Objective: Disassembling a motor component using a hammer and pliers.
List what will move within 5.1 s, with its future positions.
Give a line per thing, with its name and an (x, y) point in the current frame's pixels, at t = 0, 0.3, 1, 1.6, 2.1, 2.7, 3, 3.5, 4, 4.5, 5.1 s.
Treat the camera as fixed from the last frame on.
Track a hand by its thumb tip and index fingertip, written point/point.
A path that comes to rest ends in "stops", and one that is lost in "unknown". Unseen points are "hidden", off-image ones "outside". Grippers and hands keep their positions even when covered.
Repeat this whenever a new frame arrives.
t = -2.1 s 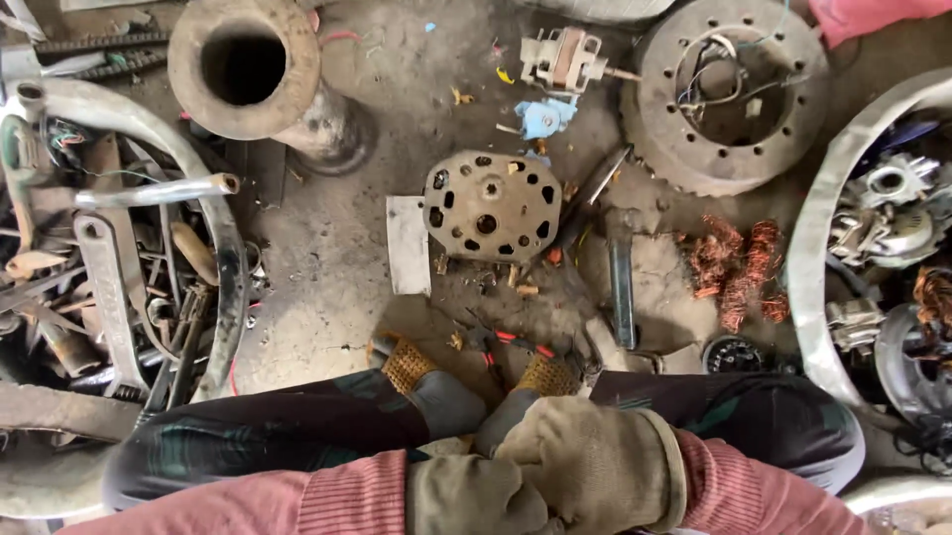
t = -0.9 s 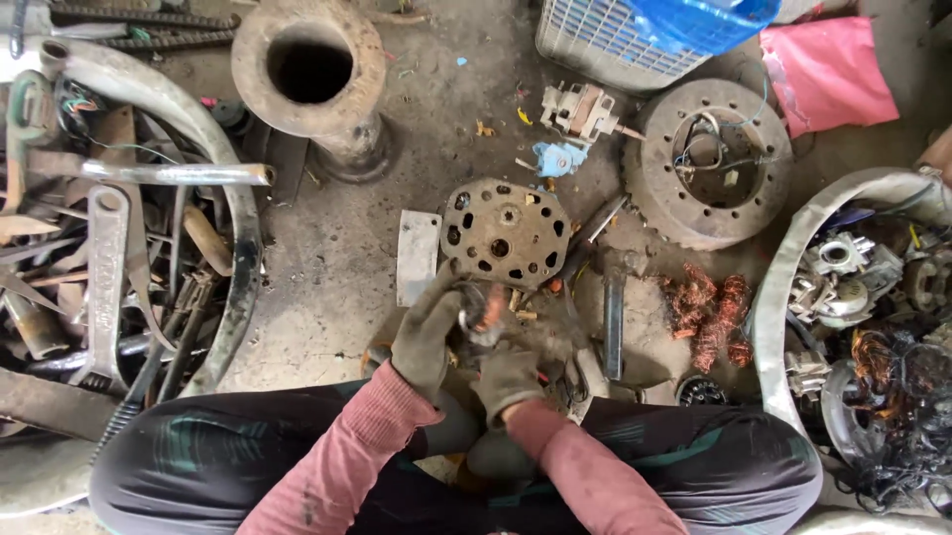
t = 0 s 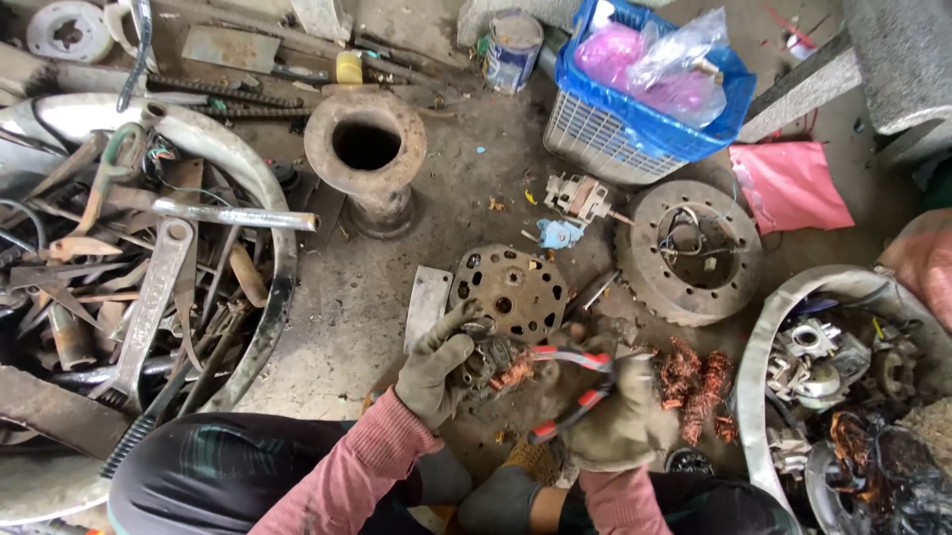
small motor stator with copper windings: (495, 366) (506, 372) (506, 389) (466, 345) (472, 350) (460, 346) (461, 344) (465, 352) (475, 361) (478, 371) (506, 353)
red and black handled pliers: (580, 374) (548, 393) (574, 360) (545, 381) (515, 392) (498, 403) (492, 421) (511, 401) (505, 404) (496, 469) (527, 437)
left hand: (465, 341)/(477, 309) (473, 345)/(504, 334) (475, 353)/(509, 349) (446, 329)/(447, 311) (466, 339)/(462, 315) (482, 336)/(435, 312) (488, 351)/(451, 313) (498, 348)/(421, 301) (489, 361)/(464, 332) (471, 387)/(491, 323) (480, 356)/(497, 306)
right hand: (626, 361)/(596, 345) (580, 352)/(565, 352) (583, 368)/(577, 336) (520, 417)/(519, 358) (509, 410)/(522, 354) (506, 410)/(514, 373) (481, 440)/(494, 413) (523, 405)/(526, 377) (508, 405)/(525, 376) (487, 492)/(473, 488) (516, 465)/(502, 459)

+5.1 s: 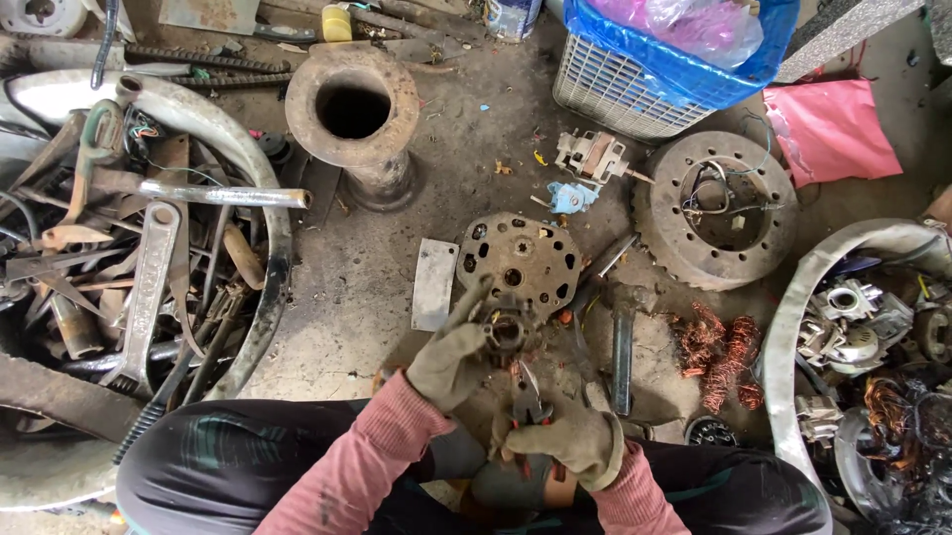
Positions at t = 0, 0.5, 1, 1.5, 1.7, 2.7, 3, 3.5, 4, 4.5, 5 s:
small motor stator with copper windings: (506, 331) (480, 334) (478, 332) (477, 345) (486, 359) (400, 297) (432, 312) (445, 321) (474, 339) (494, 337) (517, 341)
red and black handled pliers: (531, 416) (525, 386) (512, 372) (507, 427) (508, 457) (632, 313) (636, 336) (644, 377) (651, 417) (663, 416) (663, 416)
small copper wire coil: hidden hidden hidden (494, 379) (503, 397) (632, 282) hidden hidden hidden hidden hidden
left hand: (474, 338)/(498, 278) (467, 332)/(465, 289) (481, 334)/(440, 281) (453, 335)/(494, 301) (459, 334)/(516, 306) (372, 278)/(391, 270) (412, 290)/(426, 289) (427, 302)/(437, 298) (447, 335)/(483, 295) (478, 321)/(475, 287) (501, 317)/(512, 285)
right hand: (518, 446)/(505, 438) (505, 414)/(501, 384) (517, 388)/(532, 348) (486, 454)/(477, 445) (518, 494)/(498, 495) (625, 329)/(641, 303) (726, 382)/(732, 382) (716, 430)/(720, 428) (613, 359)/(610, 357) (497, 376)/(514, 362) (549, 380)/(547, 368)

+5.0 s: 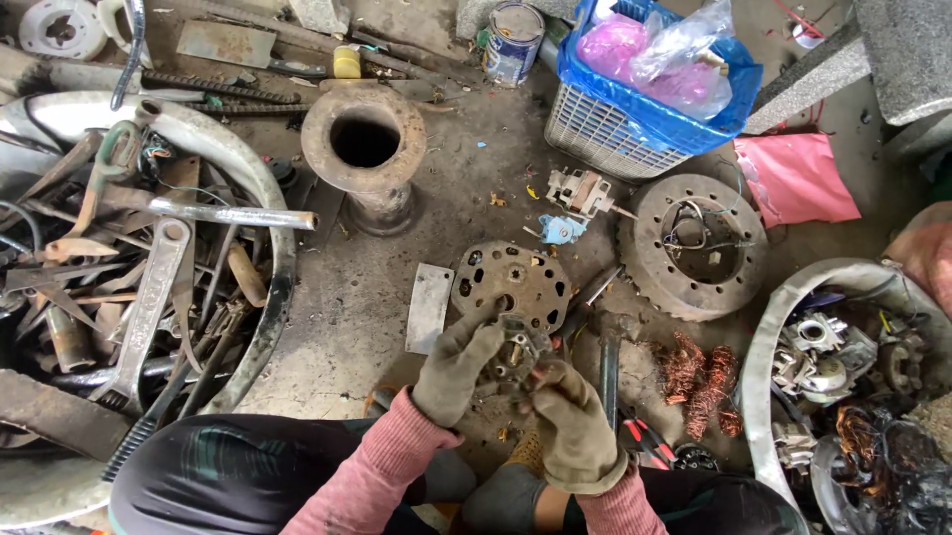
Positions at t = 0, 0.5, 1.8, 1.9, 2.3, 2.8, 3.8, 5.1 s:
small motor stator with copper windings: (510, 357) (509, 379) (530, 281) (530, 281) (541, 280) stops
flat rectangular metal blade: (428, 308) (428, 308) (428, 308) (432, 300) (433, 298) (415, 286) (533, 293) (533, 297)
metal-handled hammer: (610, 369) (610, 369) (610, 369) (610, 369) (610, 369) (632, 359) (647, 344) (621, 331)
left hand: (495, 335)/(505, 306) (502, 345)/(515, 335) (447, 350)/(412, 340) (453, 350)/(402, 320) (450, 336)/(419, 310) (418, 309)/(413, 321) (502, 318)/(480, 314) (500, 326)/(482, 328)
right hand: (540, 396)/(537, 384) (510, 420)/(513, 337) (516, 310)/(551, 266) (518, 314)/(554, 268) (603, 333)/(616, 310) (607, 370)/(621, 358) (604, 358)/(621, 351) (589, 354)/(601, 347)

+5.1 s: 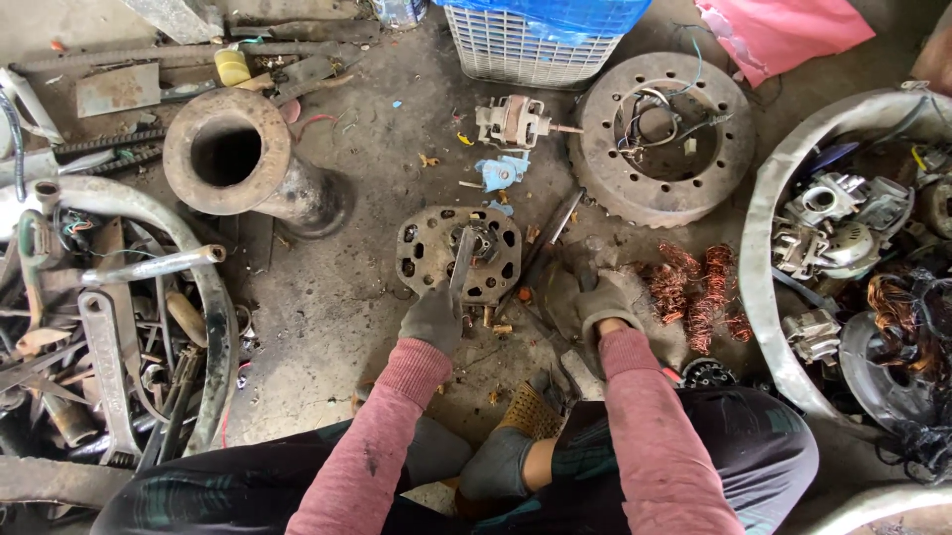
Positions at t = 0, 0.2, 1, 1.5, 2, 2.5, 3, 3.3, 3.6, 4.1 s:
flat rectangular metal blade: (463, 263) (462, 259) (469, 270) (475, 266) (472, 278) (482, 259) (481, 264) (470, 288) (479, 276) (479, 278)
metal-handled hammer: (582, 270) (583, 251) (414, 253) (406, 246) (426, 269) (407, 240) (418, 239) (419, 285) (398, 246) (411, 239)
left hand: (458, 296)/(445, 301) (454, 300)/(446, 300) (461, 302)/(458, 299) (464, 316)/(462, 299) (472, 305)/(461, 307) (462, 322)/(457, 324) (460, 331)/(457, 322) (454, 340)/(457, 323) (462, 336)/(460, 328) (465, 322)/(461, 324)
right hand: (574, 296)/(590, 284) (567, 293)/(582, 270) (487, 279)/(513, 257) (489, 266)/(515, 263) (507, 278)/(524, 254) (505, 252)/(526, 225) (513, 255)/(531, 253) (513, 281)/(514, 266) (499, 253)/(519, 258) (505, 236)/(526, 251)

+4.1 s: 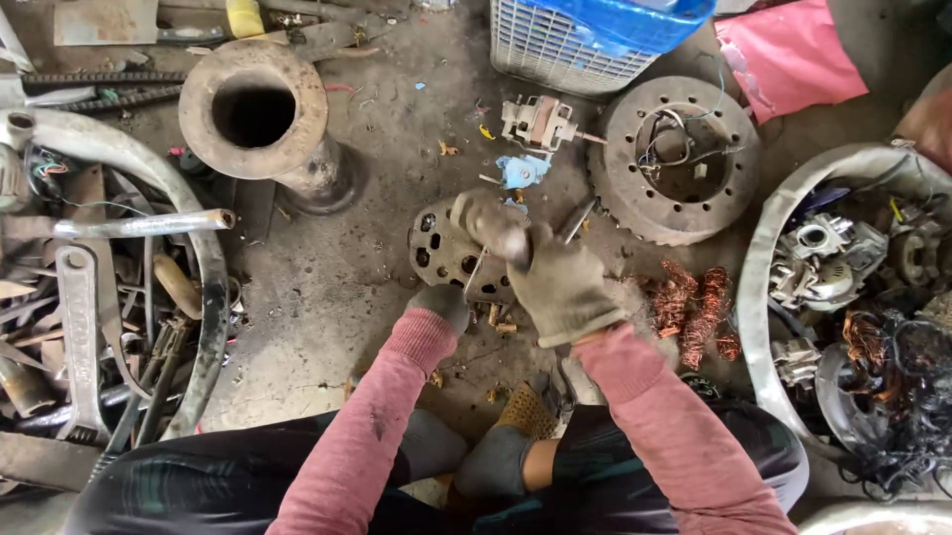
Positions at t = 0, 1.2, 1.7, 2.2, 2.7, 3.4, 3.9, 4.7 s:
small motor stator with copper windings: (488, 235) (488, 235) (488, 235) (488, 235) (488, 235) (488, 235) (601, 291) (610, 304)
flat rectangular metal blade: (474, 272) (476, 251) (482, 233) (479, 239) (474, 254) (481, 271) (534, 329) (516, 329)
metal-handled hammer: (491, 223) (500, 187) (502, 174) (511, 202) (500, 251) (590, 327) hidden hidden
left hand: (458, 315)/(452, 316) (447, 318)/(445, 308) (448, 301)/(448, 294) (446, 312)/(446, 300) (450, 299)/(451, 285) (468, 311)/(455, 326) (498, 370)/(475, 373) (505, 383)/(545, 359)
right hand: (520, 233)/(535, 250) (518, 223)/(542, 234) (522, 207)/(545, 202) (547, 249)/(555, 251) (531, 260)/(540, 236) (577, 255)/(617, 241) (649, 282)/(581, 226) (657, 287)/(619, 255)

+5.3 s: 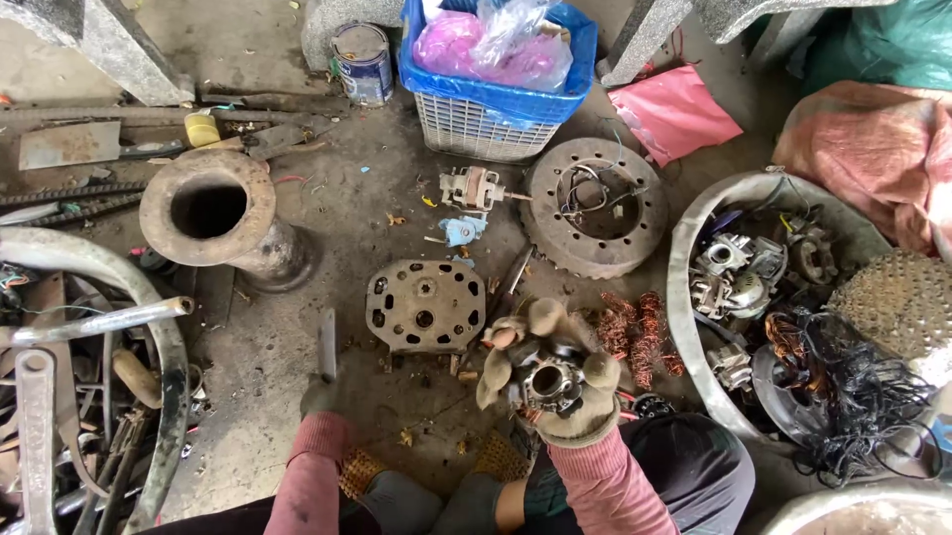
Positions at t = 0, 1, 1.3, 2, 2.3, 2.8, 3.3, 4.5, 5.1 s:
small motor stator with copper windings: (547, 380) (391, 347) (345, 356) (309, 377) (308, 396) (301, 398) (165, 420) (283, 383) (279, 375)
flat rectangular metal blade: (327, 345) (348, 356) (348, 356) (348, 356) (348, 356) (348, 356) (348, 356) (348, 356) hidden
large metal scissors: hidden hidden hidden (513, 341) (495, 375) (500, 333) (468, 364) (464, 370) (471, 372)
left hand: (351, 367)/(322, 373) (422, 351)/(422, 320) (395, 353)/(410, 314) (333, 341)/(398, 305) (337, 354)/(404, 320) (389, 351)/(415, 336) (312, 358)/(310, 323) (358, 361)/(343, 309) (310, 352)/(295, 302)
right hand: (604, 366)/(548, 330) (517, 347)/(515, 334) (554, 391)/(562, 385) (510, 378)/(498, 354) (526, 379)/(474, 347) (460, 414)/(459, 348) (445, 427)/(444, 387) (453, 431)/(447, 418) (471, 420)/(491, 360)

